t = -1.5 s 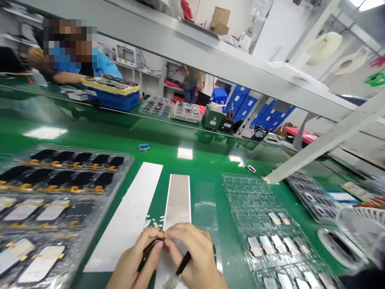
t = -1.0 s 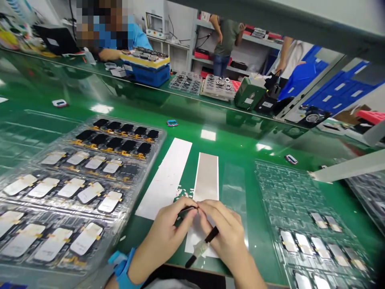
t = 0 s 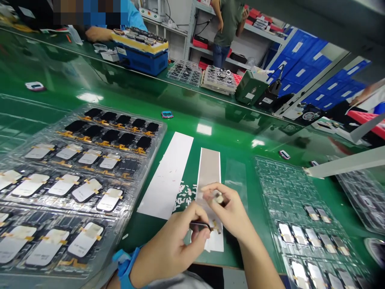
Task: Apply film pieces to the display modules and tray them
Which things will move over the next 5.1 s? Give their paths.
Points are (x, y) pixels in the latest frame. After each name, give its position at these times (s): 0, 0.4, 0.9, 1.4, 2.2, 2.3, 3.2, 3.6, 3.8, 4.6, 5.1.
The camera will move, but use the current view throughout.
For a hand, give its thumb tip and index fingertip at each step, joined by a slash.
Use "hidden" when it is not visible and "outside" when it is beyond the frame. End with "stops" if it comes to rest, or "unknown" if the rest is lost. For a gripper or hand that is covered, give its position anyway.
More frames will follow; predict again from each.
black tweezers with taped grip: (217, 197) (230, 199) (226, 196) (229, 204) (230, 217) (238, 217) (231, 204) (231, 202) (232, 201) (231, 201) (252, 197)
small display module with orange flex cable: (200, 227) (190, 208) (191, 208) (192, 207) (197, 204) (196, 205) (194, 207) (195, 206) (194, 206) (195, 208) (202, 222)
left hand: (204, 227)/(206, 229) (197, 204)/(194, 207) (196, 207)/(195, 208) (197, 205)/(196, 207) (195, 204)/(197, 209) (196, 208)/(196, 201) (198, 206)/(198, 211) (200, 208)/(198, 211) (200, 209)/(197, 211) (200, 208)/(197, 210) (203, 222)/(207, 223)
right hand: (206, 199)/(201, 194) (202, 205)/(200, 212) (201, 204)/(201, 215) (200, 205)/(200, 209) (206, 206)/(204, 210) (205, 206)/(205, 212) (202, 205)/(203, 212) (202, 204)/(204, 211) (203, 205)/(204, 212) (202, 202)/(203, 210) (245, 191)/(228, 200)

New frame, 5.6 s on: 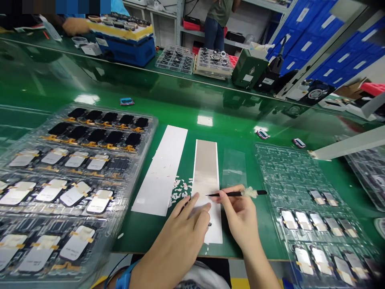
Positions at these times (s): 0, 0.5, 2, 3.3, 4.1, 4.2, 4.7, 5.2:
black tweezers with taped grip: (237, 193) (238, 194) (234, 215) (224, 205) (244, 206) (243, 206) (243, 203) (240, 201)
small display module with orange flex cable: (206, 224) (206, 224) (168, 191) (164, 186) (191, 200) stops
small grey film piece: (203, 195) (203, 195) (182, 222) (179, 217) (193, 200) stops
left hand: (199, 223)/(208, 223) (198, 223)/(209, 221) (169, 181)/(168, 182) (166, 178)/(166, 179) (189, 191)/(193, 192) (189, 191)/(193, 192) (188, 191)/(192, 193) (193, 193)/(192, 195)
right hand: (219, 190)/(221, 193) (221, 190)/(223, 192) (210, 217)/(215, 219) (207, 208)/(208, 208) (221, 198)/(228, 202) (222, 198)/(227, 202) stops

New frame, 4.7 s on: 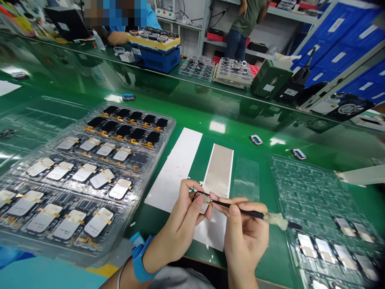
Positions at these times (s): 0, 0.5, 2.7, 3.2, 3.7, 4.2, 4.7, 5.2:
black tweezers with taped grip: (256, 214) (254, 211) hidden hidden (250, 216) (213, 239) (206, 227) (209, 184)
small display module with orange flex cable: (202, 202) (201, 201) (139, 159) stops
small display module with orange flex cable: (95, 122) (95, 122) (95, 122) (96, 122) (112, 151) (189, 200) (192, 197) (177, 193)
small grey film piece: (205, 202) (203, 202) (140, 157) stops
left hand: (200, 193)/(204, 195) (204, 195)/(203, 197) (115, 140)/(128, 134) (105, 119)/(102, 113) (119, 151)/(124, 151) (198, 199)/(202, 204) (200, 198)/(203, 201) (181, 185)/(180, 190)

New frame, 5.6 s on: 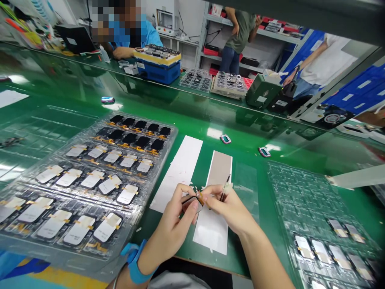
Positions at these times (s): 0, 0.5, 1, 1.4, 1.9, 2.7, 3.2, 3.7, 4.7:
black tweezers with taped grip: (226, 190) (225, 193) (224, 195) (221, 191) (259, 206) (238, 245) (236, 242) (237, 241) (243, 204)
small display module with orange flex cable: (189, 201) (192, 201) (192, 201) (195, 201) (207, 213) (206, 211) (206, 211) (205, 211) (214, 230)
left hand: (196, 198)/(194, 202) (197, 200)/(195, 203) (195, 197)/(194, 200) (198, 198)/(196, 200) (205, 212)/(211, 213) (207, 208)/(208, 206) (207, 211)/(208, 207) (209, 212)/(208, 208) (207, 232)/(220, 222)
right hand: (199, 195)/(199, 203) (198, 198)/(200, 206) (198, 195)/(202, 206) (206, 191)/(205, 202) (242, 205)/(239, 207) (214, 219)/(213, 227) (214, 218)/(213, 227) (213, 221)/(214, 229) (228, 201)/(229, 201)

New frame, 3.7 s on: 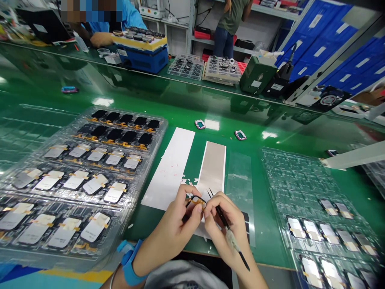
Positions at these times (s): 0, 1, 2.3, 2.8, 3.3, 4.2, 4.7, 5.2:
black tweezers with taped grip: (229, 230) (235, 193) (238, 194) (252, 210) (250, 209) (263, 215) (254, 220) (246, 213)
small display module with orange flex cable: (194, 204) (206, 220) (207, 217) (201, 199) (202, 197) (197, 199) (82, 135) (82, 129)
small grey film piece: hidden (204, 192) (204, 195) (204, 198) (204, 197) (200, 199) hidden hidden
left hand: (200, 203)/(199, 200) (200, 222)/(213, 212) (205, 221)/(215, 214) (196, 189)/(200, 190) (197, 190)/(201, 194) (204, 195)/(198, 195) (92, 137)/(95, 140) (90, 130)/(85, 126)
right hand: (205, 212)/(206, 219) (220, 191)/(222, 190) (226, 190)/(230, 192) (234, 201)/(241, 205) (231, 201)/(238, 205) (242, 204)/(252, 208) (236, 207)/(251, 213) (236, 203)/(247, 207)

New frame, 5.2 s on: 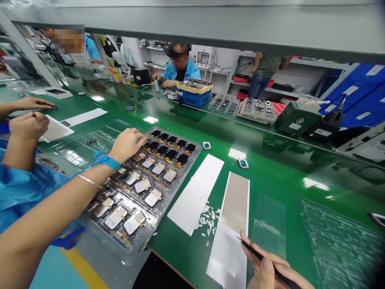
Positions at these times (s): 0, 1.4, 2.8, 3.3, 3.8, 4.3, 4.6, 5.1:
black tweezers with taped grip: (277, 271) (285, 277) (235, 277) (234, 270) (231, 271) (237, 251) (236, 229) (254, 229)
small display module with orange flex cable: (154, 145) (153, 148) (218, 228) (218, 228) (216, 226) (209, 216) (207, 220) (211, 225)
left hand: (148, 143)/(146, 140) (160, 146)/(159, 140) (222, 232)/(225, 237) (222, 231)/(225, 240) (220, 230)/(225, 235) (211, 217)/(210, 224) (210, 219)/(208, 226) (215, 226)/(213, 232)
right hand: (264, 254)/(278, 264) (269, 256)/(279, 271) (232, 241)/(227, 230) (231, 236)/(225, 235) (231, 238)/(222, 230) (232, 226)/(227, 229) (221, 222)/(221, 228) (222, 224)/(222, 238)

